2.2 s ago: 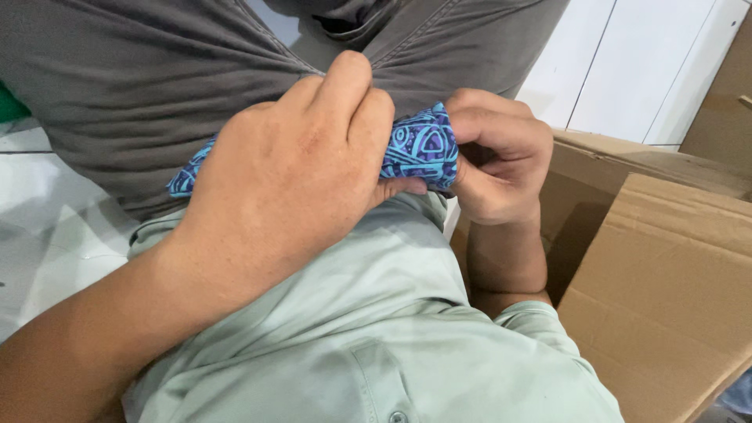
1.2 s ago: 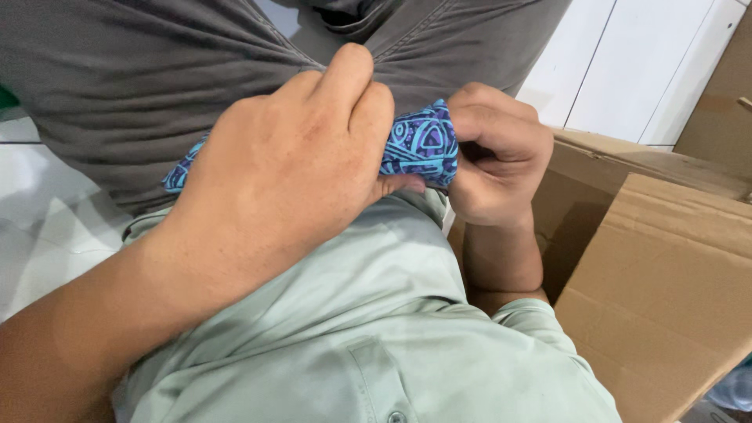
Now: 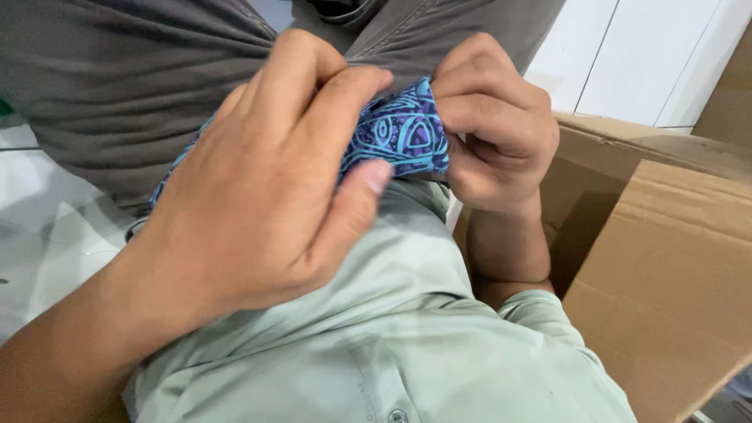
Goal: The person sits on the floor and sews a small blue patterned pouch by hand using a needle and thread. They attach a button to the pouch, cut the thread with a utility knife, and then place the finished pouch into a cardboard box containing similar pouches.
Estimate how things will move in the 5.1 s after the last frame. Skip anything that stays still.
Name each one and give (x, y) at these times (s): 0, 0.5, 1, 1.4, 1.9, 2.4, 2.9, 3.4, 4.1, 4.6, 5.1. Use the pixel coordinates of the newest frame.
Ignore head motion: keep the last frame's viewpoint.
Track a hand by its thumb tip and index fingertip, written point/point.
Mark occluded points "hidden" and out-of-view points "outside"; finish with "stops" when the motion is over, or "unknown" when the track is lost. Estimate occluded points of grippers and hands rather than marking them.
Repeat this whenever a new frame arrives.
blue patterned pouch: (378, 135) (356, 140) (378, 137) (384, 134) (372, 115) (375, 119) (374, 121) (365, 124) (335, 164) (341, 172) (349, 172)
small black button: hidden (319, 138) (371, 177) (379, 177) (361, 155) (382, 162) (381, 163) (379, 168) (379, 162) (393, 163) (389, 163)
left hand: (377, 176)/(370, 81) (310, 143)/(311, 122) (381, 197)/(360, 155) (386, 198)/(368, 154) (338, 164)/(366, 125) (351, 175)/(362, 154) (362, 177)/(370, 149) (355, 177)/(370, 147) (375, 179)/(372, 145) (369, 171)/(370, 143) (389, 174)/(379, 145)
right hand: (422, 132)/(426, 115) (426, 122)/(433, 106) (408, 128)/(418, 113) (408, 129)/(418, 114) (409, 121)/(419, 103) (411, 128)/(423, 105) (403, 128)/(414, 107) (396, 134)/(407, 113) (396, 133)/(406, 114) (403, 125)/(408, 106) (395, 121)/(408, 101)

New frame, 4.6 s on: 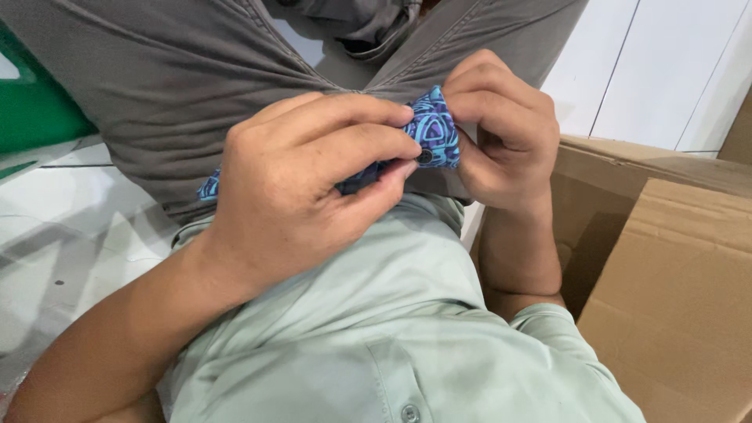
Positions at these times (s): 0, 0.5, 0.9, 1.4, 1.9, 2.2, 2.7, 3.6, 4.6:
blue patterned pouch: (376, 168) (383, 167) (384, 163) (368, 166) (357, 162) (360, 162) (326, 59) (240, 148) (280, 137)
small black button: (424, 155) (421, 155) (421, 154) (419, 155) (412, 148) (412, 141) (296, 36) (227, 110) (270, 136)
sewing needle with black thread: hidden hidden hidden hidden hidden (418, 146) outside (543, 197) (582, 175)
left hand: (402, 163)/(405, 136) (420, 166)/(413, 137) (419, 164)/(418, 131) (414, 160)/(412, 132) (404, 154)/(404, 128) (405, 145)/(405, 121) (307, 59)/(280, 41) (241, 123)/(221, 100) (253, 142)/(251, 125)
right hand: (432, 130)/(437, 111) (425, 125)/(437, 106) (426, 123)/(436, 104) (421, 128)/(434, 108) (433, 151)/(447, 141) (398, 163)/(422, 153) outside (687, 213)/(723, 103) (617, 114)/(640, 64)

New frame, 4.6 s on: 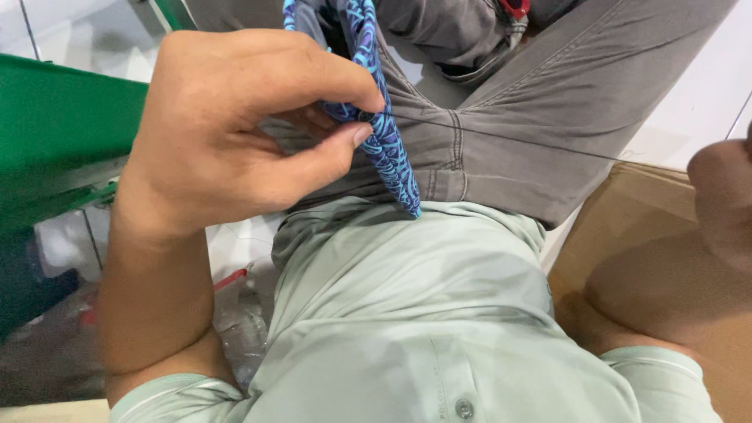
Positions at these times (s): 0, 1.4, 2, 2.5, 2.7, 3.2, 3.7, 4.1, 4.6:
blue patterned pouch: (374, 118) (369, 86) (397, 93) (400, 71) (399, 91) (479, 108) (458, 114) (379, 133) (336, 137)
small black button: (365, 116) (376, 118) (413, 110) (422, 115) (433, 88) (425, 124) (404, 108) (391, 97) (340, 105)
sewing needle with black thread: (664, 168) (389, 126) (424, 111) (433, 117) (478, 121) (611, 141) (551, 121) (487, 101) (575, 115)
left hand: (350, 122)/(354, 105) (367, 124)/(374, 103) (390, 116)/(378, 67) (405, 124)/(418, 83) (398, 120)/(406, 77) (377, 116)/(408, 42) (440, 173)/(486, 36) (415, 159)/outside (359, 144)/(335, 60)
right hand: (710, 107)/(741, 56) (419, 151)/(417, 130) (445, 132)/(445, 114) (453, 136)/(455, 119) (526, 159)/(529, 148) outside outside (725, 42)/(700, 8) (675, 59)/(672, 30)

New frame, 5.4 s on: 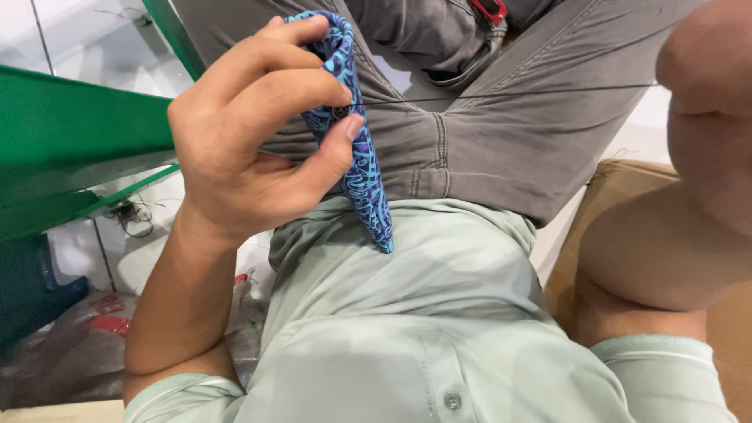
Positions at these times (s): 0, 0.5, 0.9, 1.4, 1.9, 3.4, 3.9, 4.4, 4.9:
blue patterned pouch: (355, 141) (360, 141) (357, 149) (359, 145) (358, 145) (359, 152) (353, 142) (349, 124) (397, 168)
small black button: (341, 112) (349, 125) (350, 140) (355, 148) (352, 152) (376, 153) (383, 169) (396, 201) hidden
sewing needle with black thread: (629, 86) (622, 113) (498, 137) (375, 160) (369, 159) (388, 159) (406, 182) (421, 214) (416, 211)
left hand: (350, 116)/(334, 93) (346, 129)/(344, 111) (348, 146)/(348, 120) (348, 157)/(347, 127) (352, 158)/(352, 130) (350, 133)/(324, 108) (340, 155)/(327, 147) (364, 223)/(347, 204) (402, 289)/(390, 301)
right hand: (621, 61)/(638, 41) (605, 58)/(636, 39) (512, 131)/(527, 121) (393, 181)/(402, 172) (383, 180)/(394, 173) (402, 172)/(398, 166) (411, 179)/(416, 181) (433, 205)/(441, 216) (450, 227)/(460, 231)

